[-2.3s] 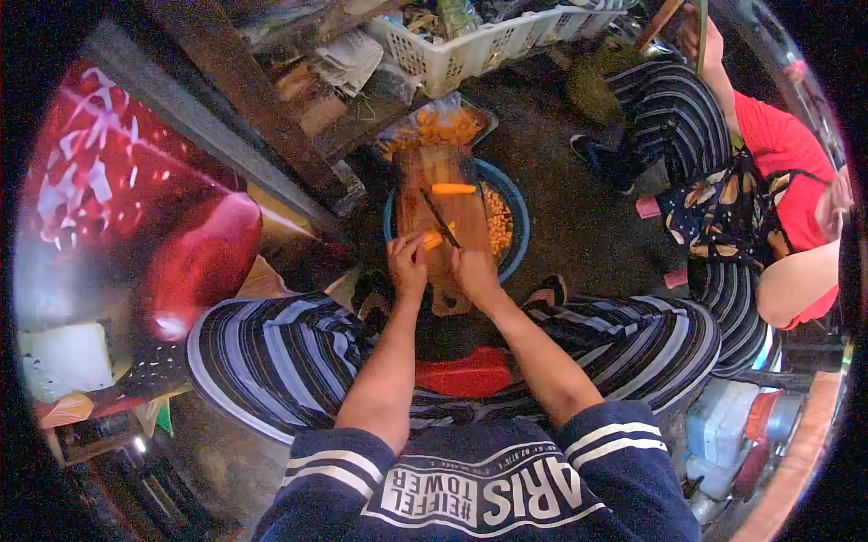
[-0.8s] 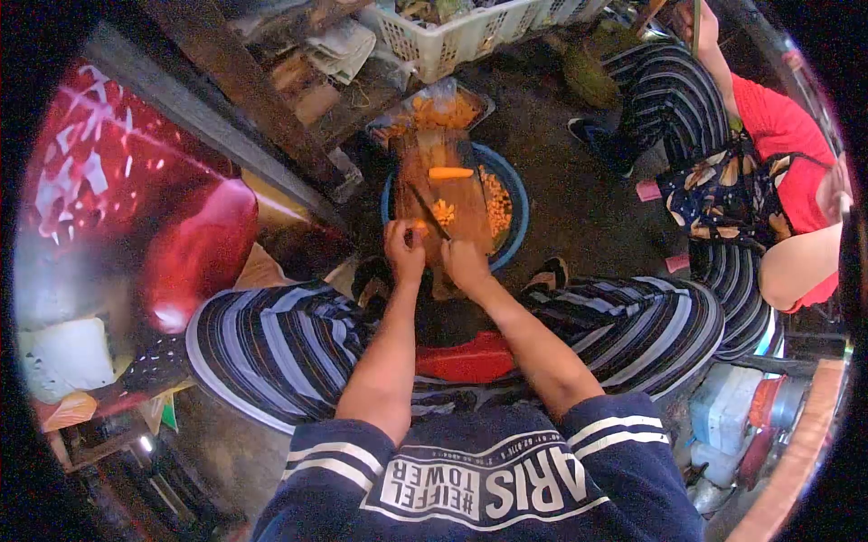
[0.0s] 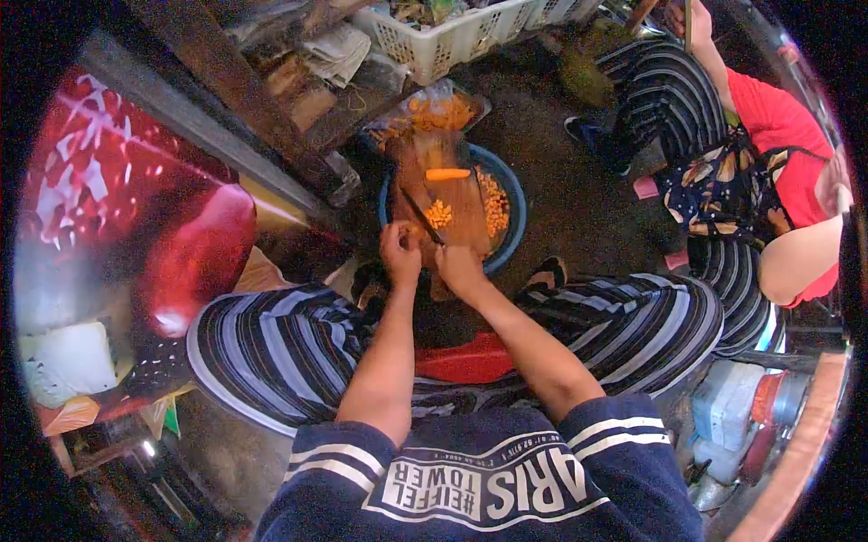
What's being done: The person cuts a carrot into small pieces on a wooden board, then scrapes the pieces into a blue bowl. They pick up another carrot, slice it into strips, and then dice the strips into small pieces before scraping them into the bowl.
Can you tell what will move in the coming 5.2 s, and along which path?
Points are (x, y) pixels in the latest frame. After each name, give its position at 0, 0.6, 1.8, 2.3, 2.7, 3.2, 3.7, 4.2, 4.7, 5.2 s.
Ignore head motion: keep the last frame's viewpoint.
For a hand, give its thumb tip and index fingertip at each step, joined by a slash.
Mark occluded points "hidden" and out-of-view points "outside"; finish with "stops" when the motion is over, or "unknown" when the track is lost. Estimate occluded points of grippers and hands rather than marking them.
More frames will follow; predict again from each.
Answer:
kitchen knife: (423, 218) (420, 231) (443, 239) (476, 213) (434, 258) (494, 199) (509, 198) (549, 202) (448, 207) (444, 212)
bunch of carrot strips: (411, 230) (434, 217) (434, 217) (485, 211) hidden hidden hidden hidden hidden hidden
flat carrot piece: (448, 173) (448, 173) (449, 172) (427, 168) (414, 171) (420, 194) (426, 204) stops
left hand: (413, 232)/(410, 226) (413, 234)/(407, 227) (434, 174)/(437, 164) (420, 182)/(411, 174) (407, 182)/(396, 172) (428, 206)/(409, 196) (510, 212)/(515, 204) (463, 194)/(470, 176) (430, 224)/(428, 203) (433, 213)/(432, 204)
right hand: (433, 249)/(446, 261) (436, 257)/(447, 267) (460, 261)/(469, 266) (495, 239)/(504, 243) (459, 279)/(469, 276) (500, 220)/(509, 228) (514, 223)/(526, 215) (547, 210)/(558, 217) (460, 239)/(467, 233) (458, 239)/(465, 242)

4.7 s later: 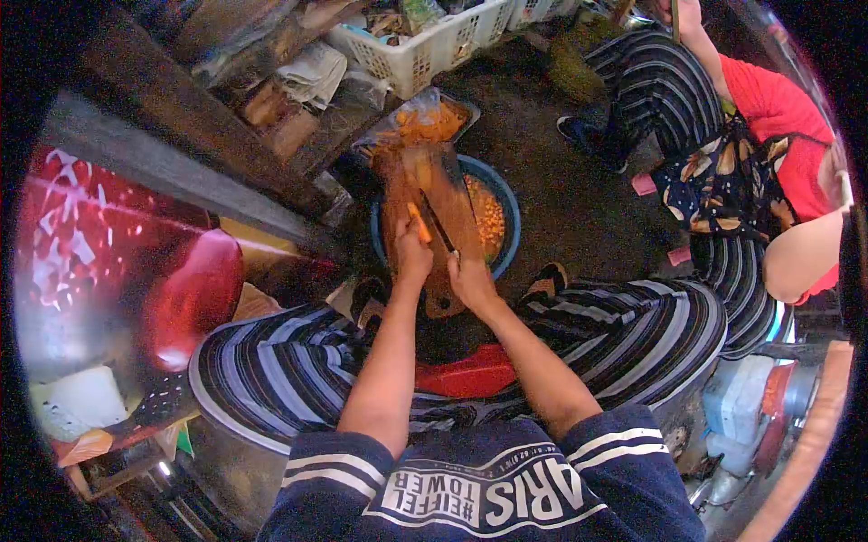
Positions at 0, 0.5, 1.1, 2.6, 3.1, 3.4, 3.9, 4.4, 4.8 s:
kitchen knife: (438, 224) (434, 230) (429, 231) (426, 228) (464, 205) (463, 205) (462, 205) (453, 219) (450, 215)
flat carrot piece: (419, 224) (419, 225) (421, 222) (420, 219) (440, 224) (444, 232) stops
right hand: (452, 256)/(459, 249) (449, 257)/(457, 259) (442, 259)/(455, 260) (440, 259)/(452, 263) (476, 234)/(487, 238) (475, 241)/(486, 246) (473, 240)/(483, 245) (470, 246)/(480, 249) (464, 241)/(475, 243)

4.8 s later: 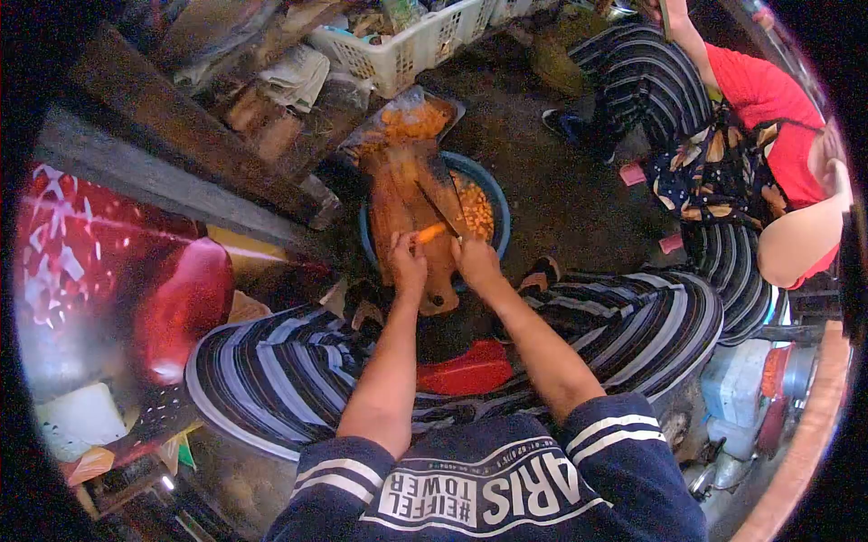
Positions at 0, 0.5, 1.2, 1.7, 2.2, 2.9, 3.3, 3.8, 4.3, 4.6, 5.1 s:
kitchen knife: (441, 213) (441, 209) (431, 219) (422, 221) (423, 231) (419, 230) (414, 233) (420, 246) (472, 212) (487, 223) (474, 219)
flat carrot piece: (430, 233) (428, 234) (426, 235) (422, 237) (415, 243) (414, 244) (412, 246) (433, 233) (469, 212) hidden hidden
left hand: (418, 242)/(416, 234) (419, 243)/(417, 235) (416, 245)/(415, 238) (415, 245)/(413, 241) (416, 245)/(415, 240) (415, 244)/(413, 236) (413, 248)/(410, 240) (389, 245)/(384, 233) (448, 223)/(445, 206) (481, 224)/(477, 219) (460, 192)/(453, 193)
right hand: (456, 238)/(467, 240) (456, 236)/(467, 241) (447, 244)/(456, 244) (438, 247)/(448, 244) (440, 258)/(452, 255) (437, 259)/(448, 265) (433, 263)/(445, 272) (440, 268)/(455, 273) (482, 236)/(495, 231) (489, 240)/(497, 228) (547, 235)/(559, 226)

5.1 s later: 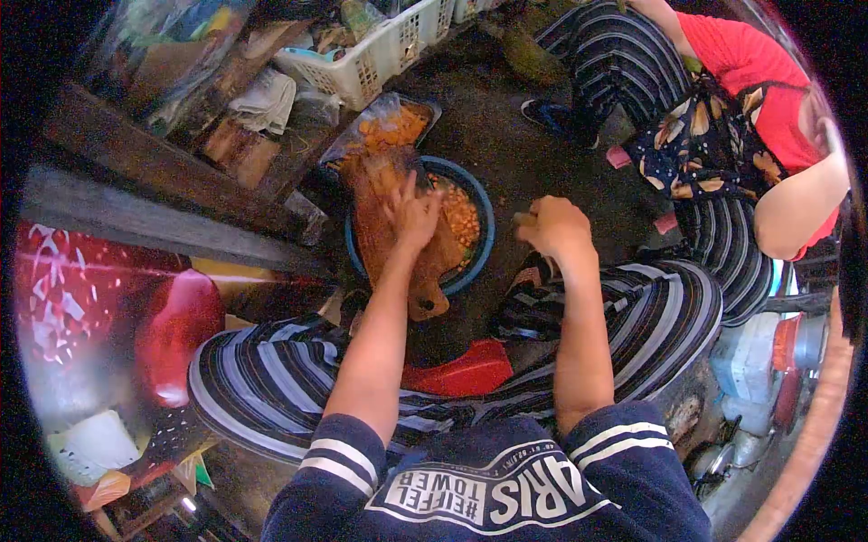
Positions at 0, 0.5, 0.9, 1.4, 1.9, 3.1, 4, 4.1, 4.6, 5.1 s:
kitchen knife: (455, 221) (442, 218) (453, 225) (461, 211) (486, 155) (426, 243) (406, 227) (407, 226) (392, 212) (408, 200)
wooden cutting board: (400, 226) (400, 226) (402, 223) (419, 216) (434, 183) (393, 226) stops
left hand: (438, 195)/(432, 196) (365, 232)/(361, 225) (371, 237)/(351, 225) (371, 206)/(375, 212) (386, 232)/(377, 228) (377, 230)/(370, 224) (391, 220)/(375, 217) (391, 220)/(375, 218) (392, 221)/(377, 219) (373, 227)/(362, 216)
right hand: (525, 230)/(538, 219) (451, 247)/(461, 252) (456, 259)/(469, 255) (464, 255)/(477, 248) (476, 200)/(488, 205) (434, 286)/(441, 277) (426, 260)/(438, 249) (426, 260)/(438, 252) (406, 245)/(420, 241) (430, 232)/(439, 222)

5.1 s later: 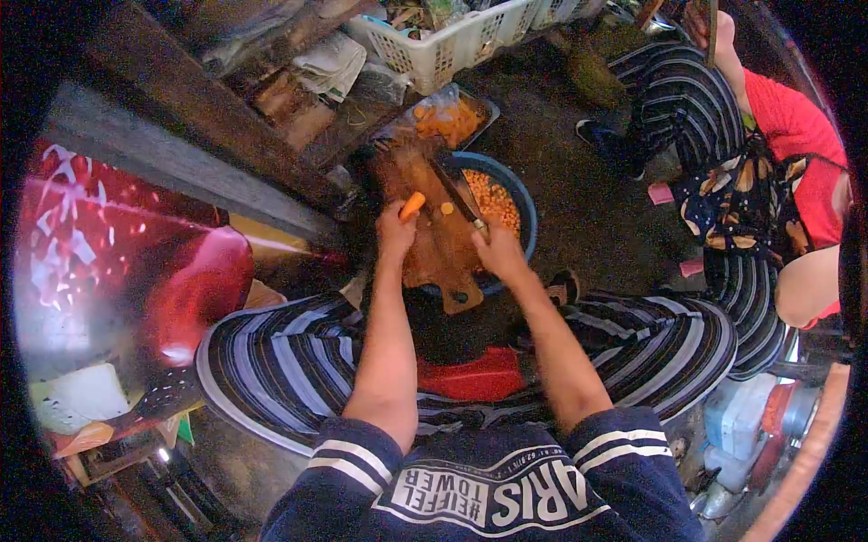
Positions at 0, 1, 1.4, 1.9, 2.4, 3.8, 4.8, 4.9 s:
kitchen knife: (458, 196) (496, 164) (441, 237) (470, 207) (437, 220) (425, 216) stops
thick peeled carrot: (411, 206) (392, 210) (389, 202) (424, 216) stops
left hand: (417, 215)/(406, 203) (401, 214)/(395, 204) (398, 204)/(391, 195) (427, 222)/(418, 208) (424, 219)/(420, 212) stops
right hand: (476, 232)/(485, 224) (501, 173)/(502, 163) (472, 262)/(472, 256) (485, 241)/(495, 229) (455, 264)/(469, 260) (441, 253)/(455, 254) stops

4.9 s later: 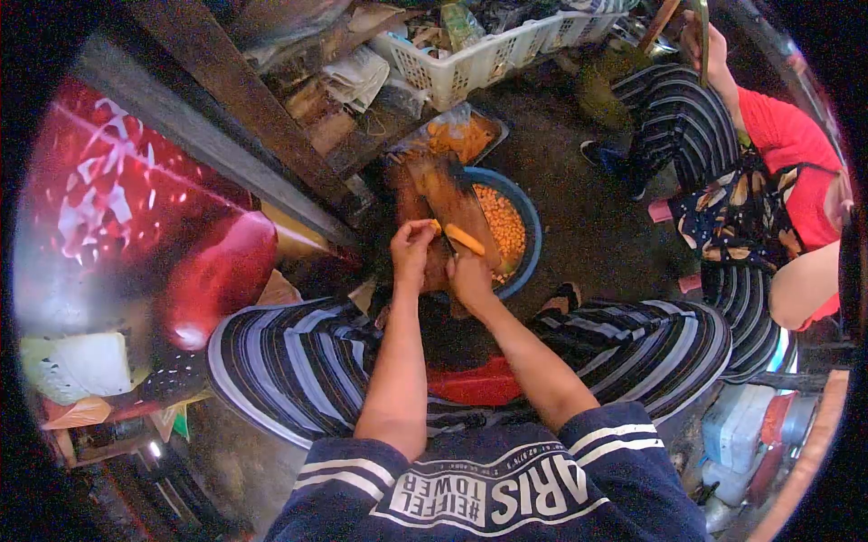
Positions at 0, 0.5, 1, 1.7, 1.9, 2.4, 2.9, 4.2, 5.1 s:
kitchen knife: (441, 226) (441, 227) (436, 221) (443, 235) (441, 235) (449, 216) (490, 206) (452, 246) (442, 246)
thick peeled carrot: (434, 225) (426, 228) (427, 229) (435, 222) (436, 223) (418, 214) hidden (434, 188) (434, 188)
long carrot slice: (465, 240) (465, 240) (465, 240) (465, 240) (465, 240) (465, 240) (476, 239) (435, 240) (432, 241)
left hand: (434, 227)/(432, 224) (430, 227)/(428, 225) (433, 228)/(430, 225) (442, 226)/(441, 212) (446, 230)/(441, 215) (427, 217)/(415, 218) (461, 241)/(462, 224) (439, 257)/(433, 230) (435, 263)/(429, 237)
right hand: (452, 256)/(461, 258) (456, 263)/(470, 261) (453, 261)/(465, 263) (448, 254)/(462, 247) (452, 257)/(461, 252) (459, 247)/(467, 245) (493, 239)/(500, 244) (466, 279)/(477, 276) (453, 277)/(462, 286)

